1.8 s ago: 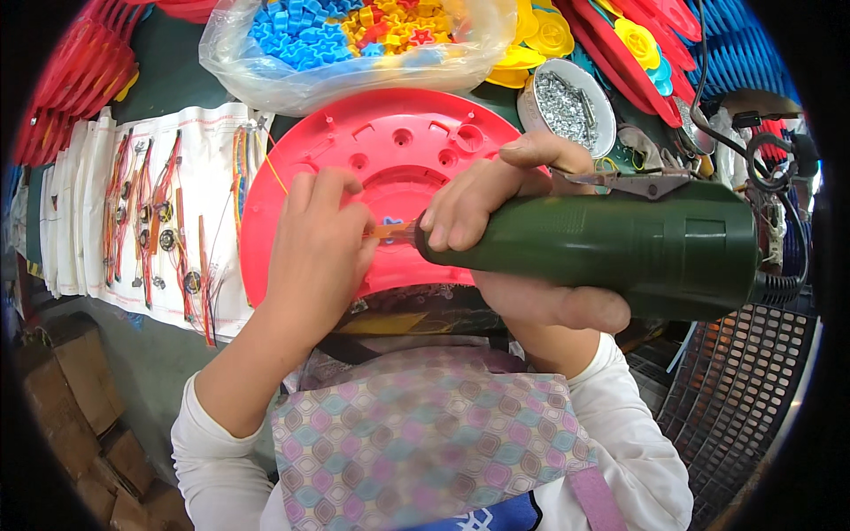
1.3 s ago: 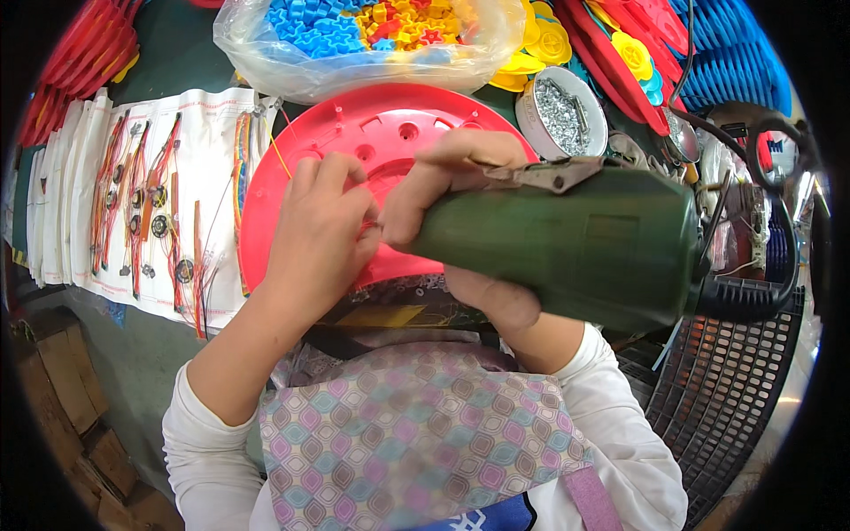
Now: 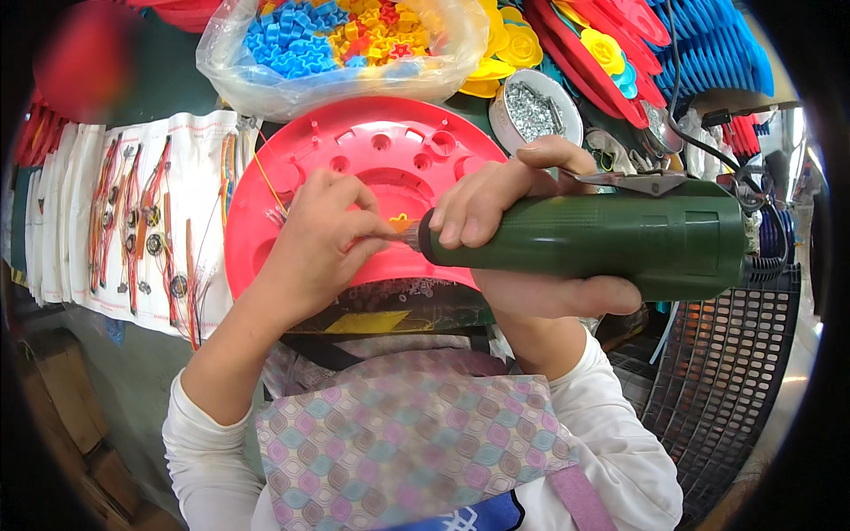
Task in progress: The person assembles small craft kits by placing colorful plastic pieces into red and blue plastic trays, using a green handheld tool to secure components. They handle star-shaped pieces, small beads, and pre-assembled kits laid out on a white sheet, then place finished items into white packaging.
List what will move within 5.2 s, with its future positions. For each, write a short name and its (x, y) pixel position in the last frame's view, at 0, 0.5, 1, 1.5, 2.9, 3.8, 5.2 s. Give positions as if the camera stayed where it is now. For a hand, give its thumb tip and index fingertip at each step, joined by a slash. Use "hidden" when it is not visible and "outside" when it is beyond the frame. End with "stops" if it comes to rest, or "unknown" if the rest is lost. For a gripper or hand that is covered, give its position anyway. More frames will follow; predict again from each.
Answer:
green electric screwdriver: (591, 239) (569, 220) (549, 194) (545, 189) (588, 170) (671, 223) (651, 211)
wired circuit strip with small speaker: (394, 231) (388, 230) hidden hidden (390, 227) (369, 231) (367, 229)
left hand: (376, 245)/(380, 233) (375, 234)/(373, 221) (378, 231)/(370, 226) (373, 231)/(376, 213) (359, 160)/(361, 138) (420, 152)/(439, 137) (490, 225)/(494, 211)
right hand: (650, 341)/(523, 122) (571, 296)/(454, 118) (500, 277)/(402, 136) (529, 245)/(414, 126) (652, 204)/(541, 106) (702, 262)/(666, 170) (661, 229)/(627, 163)

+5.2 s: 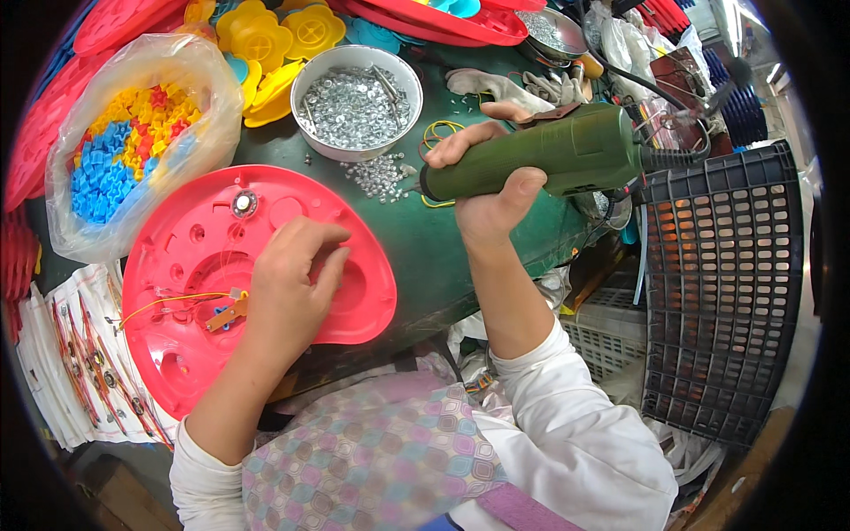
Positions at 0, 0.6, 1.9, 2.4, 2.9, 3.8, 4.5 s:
green electric screwdriver: (538, 155) (548, 214) (483, 292) (457, 264) (221, 398) (146, 389) (456, 177)
left hand: (342, 256)/(339, 239) (345, 274)/(341, 253) (317, 303)/(302, 294) (321, 303)/(308, 295) (229, 355)/(210, 354) (209, 381)/(181, 362) (182, 347)/(149, 326)
right hand: (554, 184)/(487, 101) (647, 268)/(526, 113) (508, 387)/(389, 224) (500, 365)/(337, 182) (404, 507)/(130, 293) (176, 462)/(134, 349) (628, 278)/(388, 32)

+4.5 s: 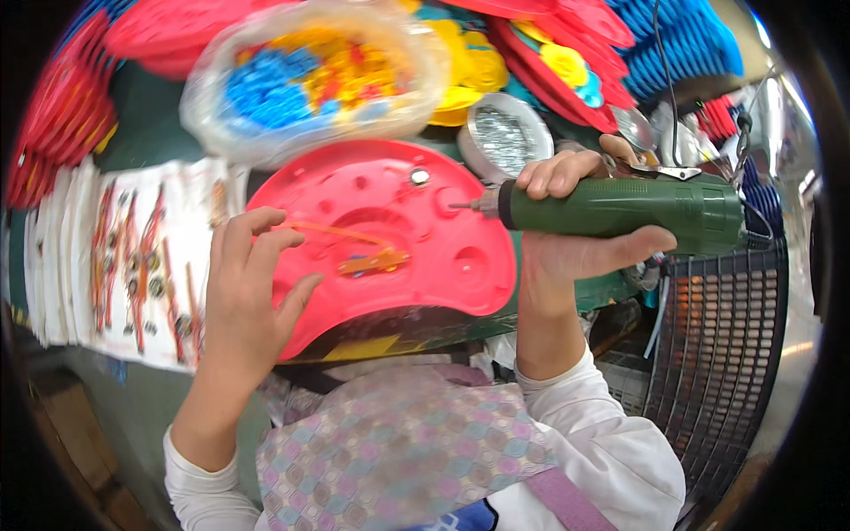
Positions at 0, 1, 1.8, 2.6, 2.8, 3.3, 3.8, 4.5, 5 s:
green electric screwdriver: (618, 210) (638, 173) (603, 159) (585, 152) (576, 145) (576, 122) (570, 135) (550, 117) (633, 183)
left hand: (306, 276)/(294, 240) (492, 168)/(493, 159) (415, 195)/(422, 180) (407, 200)/(400, 188) (408, 200)/(401, 188) (412, 200)/(405, 187) (405, 202)/(401, 184) (392, 205)/(386, 189) (398, 203)/(393, 187)
right hand: (678, 271)/(606, 130) (669, 204)/(618, 122) (652, 228)/(575, 88) (614, 179)/(531, 98) (598, 167)/(519, 104) (621, 166)/(499, 76) (627, 206)/(516, 79) (578, 148)/(473, 92) (693, 229)/(617, 112)

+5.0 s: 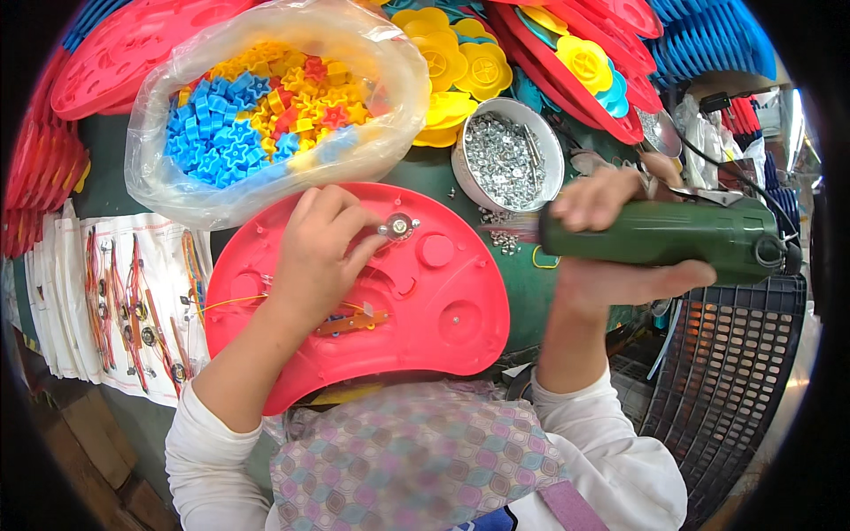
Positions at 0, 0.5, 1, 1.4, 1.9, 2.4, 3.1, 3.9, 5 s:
green electric screwdriver: (657, 236) (638, 215) (617, 254) (566, 199) (557, 202) (554, 189) (615, 208) (584, 188) (584, 188)
left hand: (379, 240)/(370, 225) (370, 231)/(366, 220) (369, 229)/(364, 220) (373, 232)/(370, 224) (375, 232)/(370, 225) (377, 237)/(370, 229) (279, 299)/(265, 283) (324, 276)/(338, 295) (309, 284)/(289, 262)
right hand: (716, 307)/(651, 146) (658, 209)/(619, 181) (663, 303)/(598, 157) (575, 257)/(482, 109) (548, 278)/(443, 117) (598, 270)/(442, 102) (642, 201)/(675, 202) (338, 270)/(319, 260) (320, 259)/(307, 254)

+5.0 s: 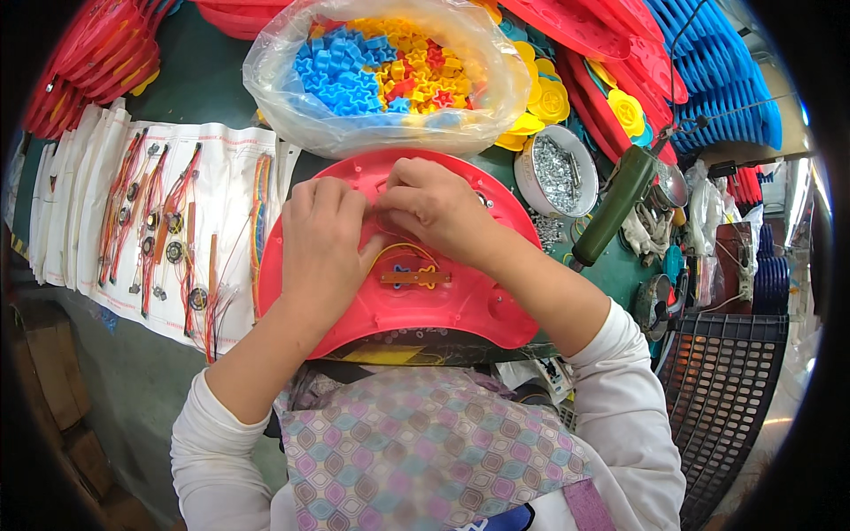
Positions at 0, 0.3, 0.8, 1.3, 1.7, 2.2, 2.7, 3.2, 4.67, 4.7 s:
red plastic tray: (405, 255) (405, 255) (405, 255) (405, 255) (409, 256) (329, 109) hidden hidden hidden hidden
wired circuit strip with small speaker: (413, 277) (413, 277) (412, 279) (415, 280) (413, 282) (347, 135) hidden hidden hidden hidden
left hand: (370, 239)/(364, 210) (373, 238)/(373, 219) (390, 226)/(398, 201) (395, 224)/(415, 201) (360, 232)/(383, 197) (134, 170)/(140, 143) unknown
right hand: (388, 218)/(381, 209) (419, 198)/(418, 191) (424, 216)/(419, 206) (445, 225)/(449, 217) (450, 227)/(454, 220) (498, 254)/(504, 224) (472, 237)/(463, 211) (526, 152)/(535, 137) (457, 162)/(461, 156) (458, 158)/(462, 152)

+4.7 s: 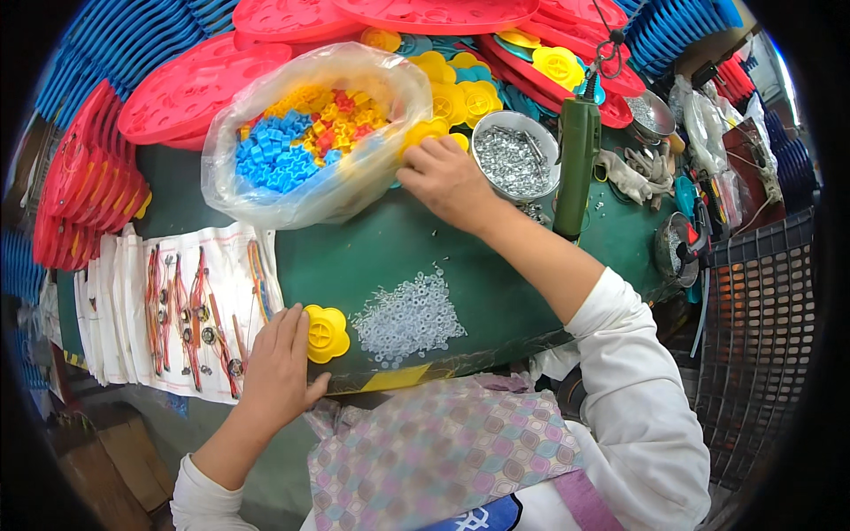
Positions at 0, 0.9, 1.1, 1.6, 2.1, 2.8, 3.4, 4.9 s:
red plastic tray: (197, 88) (164, 76) (106, 143) (378, 318) (394, 273) (395, 270) (389, 261) (379, 277)
left hand: (321, 375)/(303, 318) (107, 141)/(109, 136) (42, 154)/(48, 136) (185, 237)/(258, 207) (279, 335)/(261, 296) (294, 331)/(273, 305) (307, 319)/(280, 299) (296, 155)/(291, 144)
right hand: (412, 184)/(413, 178) (487, 254)/(482, 231) (479, 240)/(477, 199) (539, 241)/(510, 215) (496, 266)/(500, 223) (492, 263)/(495, 226) (498, 258)/(498, 217) (326, 151)/(317, 133)

